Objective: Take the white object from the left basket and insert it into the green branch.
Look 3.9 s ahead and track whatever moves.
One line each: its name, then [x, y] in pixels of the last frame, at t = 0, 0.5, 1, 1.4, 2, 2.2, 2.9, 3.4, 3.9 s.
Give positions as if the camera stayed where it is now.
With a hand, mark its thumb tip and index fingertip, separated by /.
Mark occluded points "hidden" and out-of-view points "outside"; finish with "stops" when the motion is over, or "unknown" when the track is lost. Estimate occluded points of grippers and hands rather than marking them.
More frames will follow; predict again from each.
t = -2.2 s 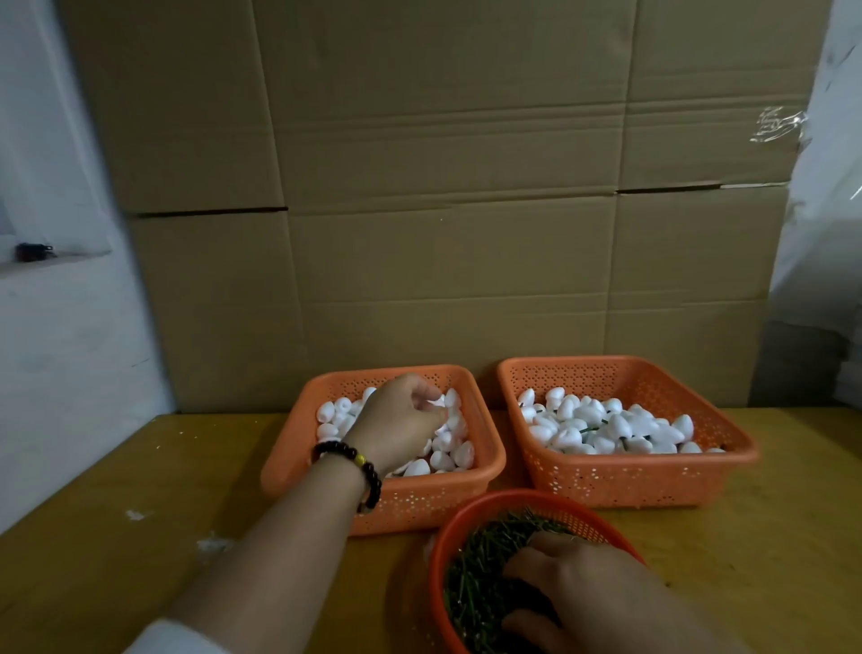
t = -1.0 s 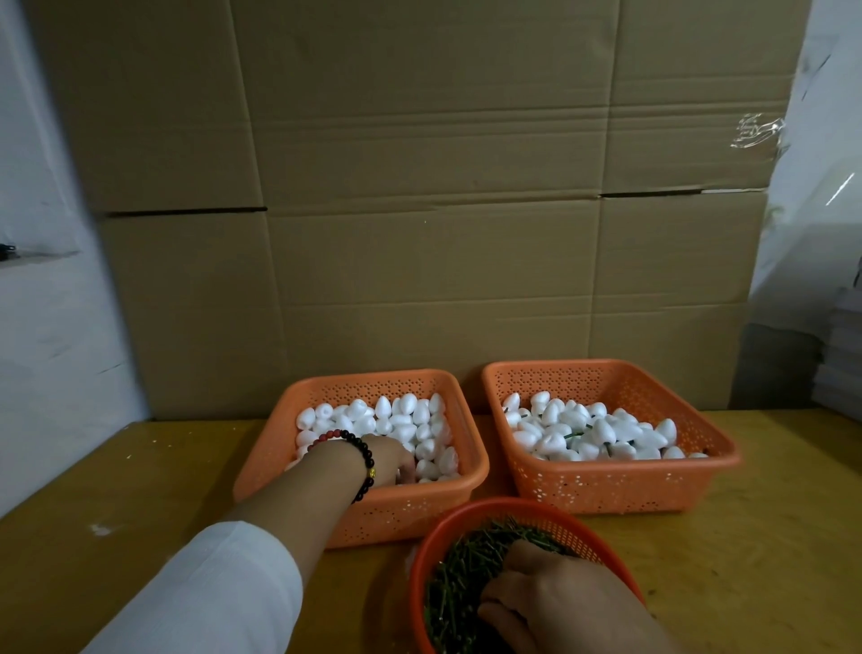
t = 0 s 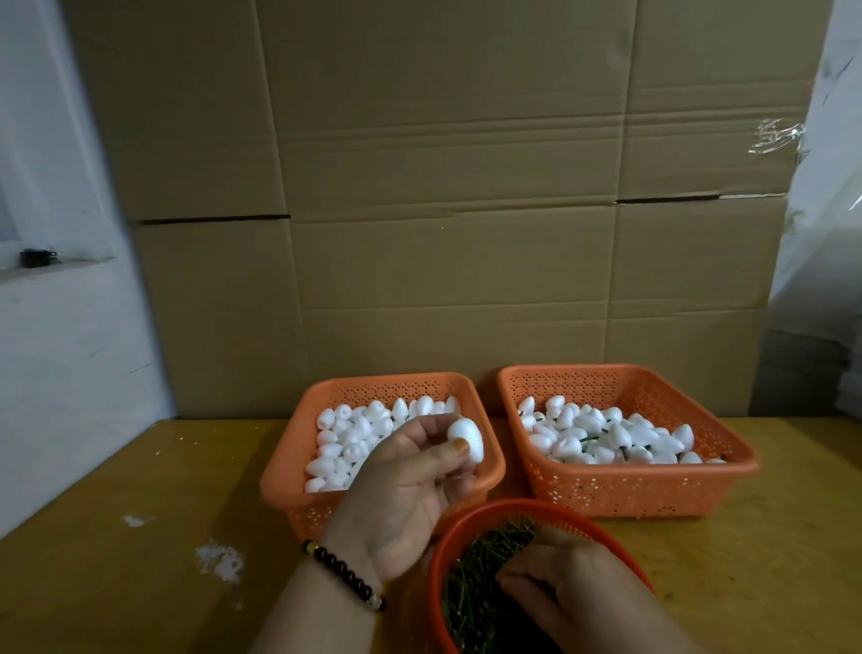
white foam bud: [466, 440] [477, 450] [480, 444] [481, 444] [486, 444] [485, 442] [484, 442] [483, 441] [486, 450]
left hand: [470, 453]/[472, 424] [487, 474]/[489, 436] [488, 462]/[506, 437] [483, 450]/[502, 420] [488, 454]/[516, 432] [488, 453]/[517, 437] [488, 444]/[512, 436] [480, 433]/[508, 434] [489, 453]/[502, 439]
right hand: [491, 578]/[481, 567] [490, 585]/[477, 574] [491, 587]/[472, 573] [493, 590]/[474, 571] [493, 587]/[474, 571] [493, 588]/[474, 569] [494, 585]/[475, 567] [511, 564]/[489, 548] [544, 511]/[539, 491]

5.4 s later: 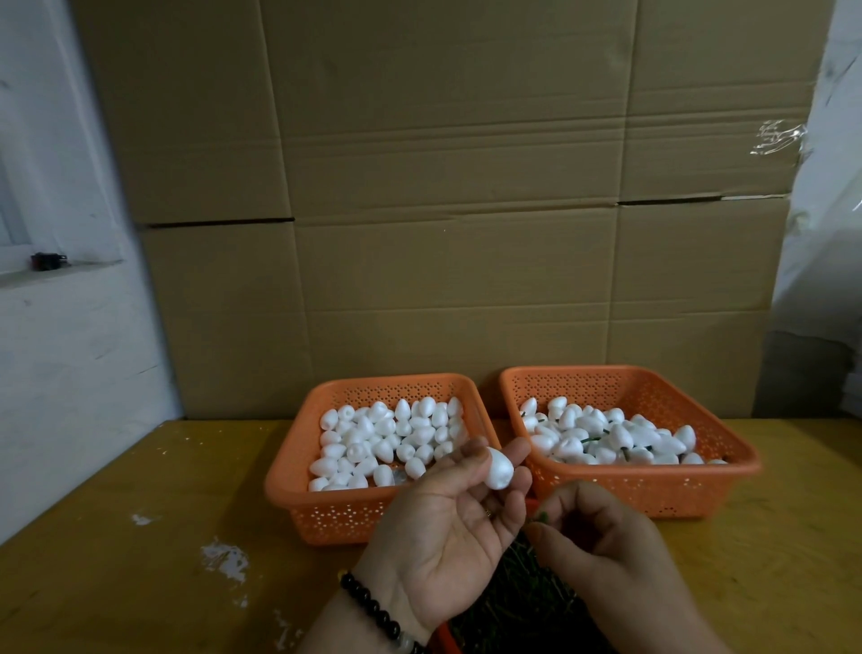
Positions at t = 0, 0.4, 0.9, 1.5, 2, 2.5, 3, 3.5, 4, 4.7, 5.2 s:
white foam bud: [497, 468] [491, 460] [501, 457] [508, 463] [518, 471] [522, 474] [526, 477] [528, 479] [529, 479] [509, 464] [506, 459]
short green stem: [537, 518] [558, 500] [555, 491] [549, 474] [546, 482] [549, 485] [549, 488] [551, 490] [552, 490] [530, 468] [515, 448]
left hand: [506, 466]/[514, 438] [497, 455]/[509, 435] [501, 464]/[522, 446] [514, 472]/[521, 449] [525, 483]/[524, 453] [531, 490]/[527, 457] [536, 495]/[531, 460] [539, 497]/[533, 461] [541, 499]/[536, 463] [517, 467]/[522, 447] [508, 452]/[530, 450]
right hand: [522, 541]/[532, 530] [535, 521]/[545, 510] [553, 506]/[554, 495] [557, 490]/[556, 466] [554, 509]/[556, 486] [553, 511]/[556, 491] [552, 512]/[556, 492] [553, 511]/[556, 491] [552, 514]/[556, 488] [540, 526]/[551, 473] [539, 527]/[545, 481]

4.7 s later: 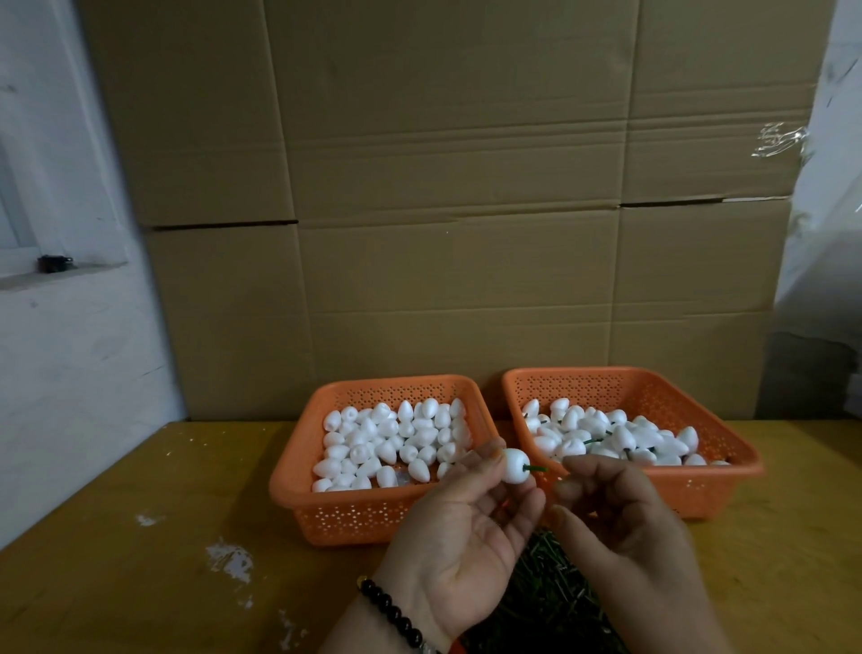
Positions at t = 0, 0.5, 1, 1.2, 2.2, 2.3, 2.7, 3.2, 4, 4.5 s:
short green stem: [533, 469] [519, 449] [525, 436] [529, 440] hidden hidden hidden hidden hidden hidden
left hand: [521, 467]/[526, 448] [511, 452]/[533, 451] [526, 477]/[541, 470] [521, 466]/[542, 470] [533, 490]/[538, 485] [531, 488]/[533, 480] [529, 487]/[531, 477] [495, 463]/[500, 454] [445, 422]/[446, 410] [477, 452]/[468, 429]
right hand: [544, 526]/[555, 473] [542, 527]/[548, 482] [544, 521]/[548, 483] [539, 520]/[545, 486] [632, 425]/[633, 424] [632, 420]/[640, 431] [625, 423]/[630, 423] outside/[486, 547] [507, 582]/[497, 558] [519, 611]/[505, 586]

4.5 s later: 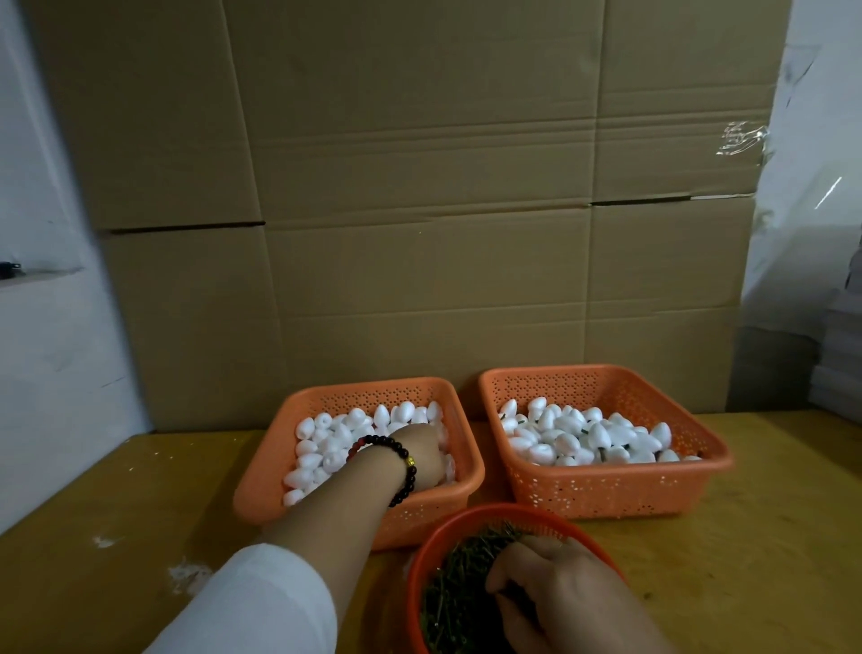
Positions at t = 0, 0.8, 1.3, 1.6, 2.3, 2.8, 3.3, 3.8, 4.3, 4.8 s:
white foam bud: hidden hidden [419, 429] [392, 433] [462, 443] [465, 446] [478, 449] [474, 446] [469, 441] [475, 447]
left hand: [452, 456]/[443, 433] [424, 484]/[442, 461] [423, 438]/[432, 420] [402, 445]/[393, 420] [467, 472]/[483, 424] [484, 466]/[489, 428] [477, 470]/[502, 414] [481, 456]/[497, 413] [466, 442]/[498, 426] [477, 461]/[499, 413]
right hand: [492, 621]/[478, 595] [480, 585]/[462, 551] [478, 584]/[460, 554] [479, 586]/[462, 561] outside/[480, 632] [474, 585]/[456, 551] [470, 591]/[456, 557] outside/[481, 633] [474, 590]/[459, 558] outside/[476, 615]

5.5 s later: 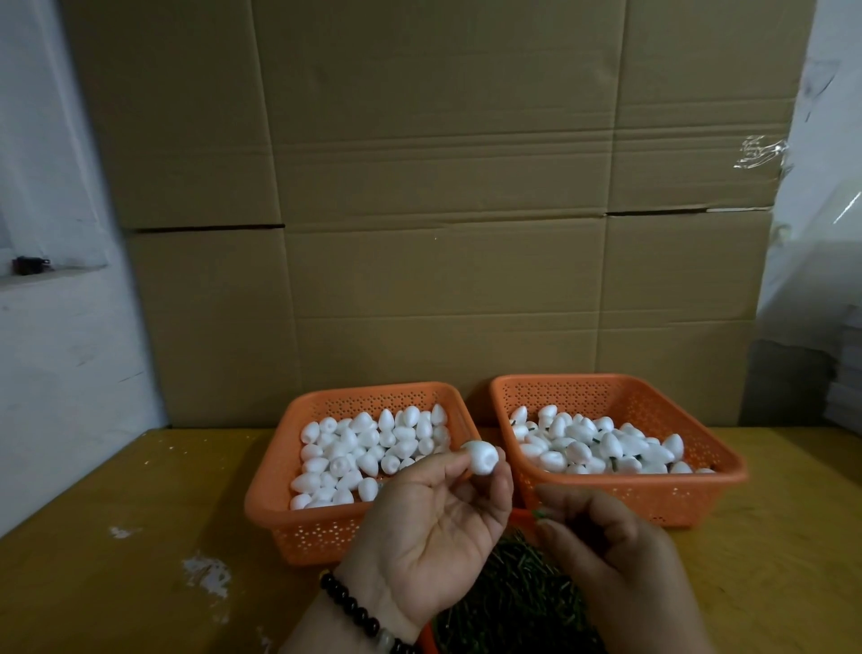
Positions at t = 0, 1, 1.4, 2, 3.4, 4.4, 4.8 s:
white foam bud: [480, 457] [504, 479] [514, 485] [526, 495] [515, 483] [528, 494] [528, 496]
short green stem: [541, 514] [546, 494] [542, 502] [550, 509] [537, 484] [550, 502] [551, 503]
left hand: [487, 456]/[505, 445] [516, 492]/[522, 469] [528, 504]/[530, 473] [545, 519]/[542, 481] [526, 488]/[541, 487] [544, 509]/[540, 484] [548, 509]/[542, 485]
right hand: [535, 541]/[532, 503] [553, 528]/[552, 487] [545, 530]/[554, 505] [548, 533]/[551, 526] [535, 541]/[556, 487] [558, 519]/[557, 513] [545, 508]/[559, 514]

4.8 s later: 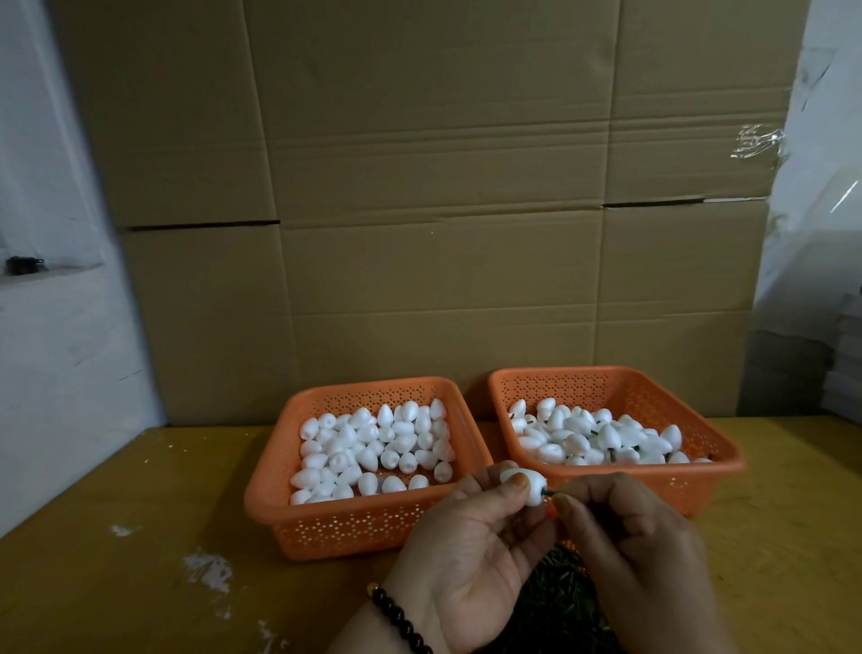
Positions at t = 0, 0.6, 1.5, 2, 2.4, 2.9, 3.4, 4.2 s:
white foam bud: [527, 487] [527, 488] [509, 465] [541, 436] hidden hidden hidden hidden
short green stem: [550, 494] [549, 495] [515, 435] hidden hidden hidden hidden hidden
left hand: [546, 499]/[540, 477] [543, 502]/[539, 479] [516, 467]/[539, 468] [543, 452]/[525, 433] [545, 444]/[544, 406] [483, 478]/[470, 481] [418, 479]/[433, 470] unknown
right hand: [543, 498]/[557, 504] [557, 513]/[557, 504] [542, 537]/[541, 499] [505, 602]/[509, 587] [484, 619]/[480, 587] [479, 618]/[455, 588] [462, 630]/[444, 588] unknown

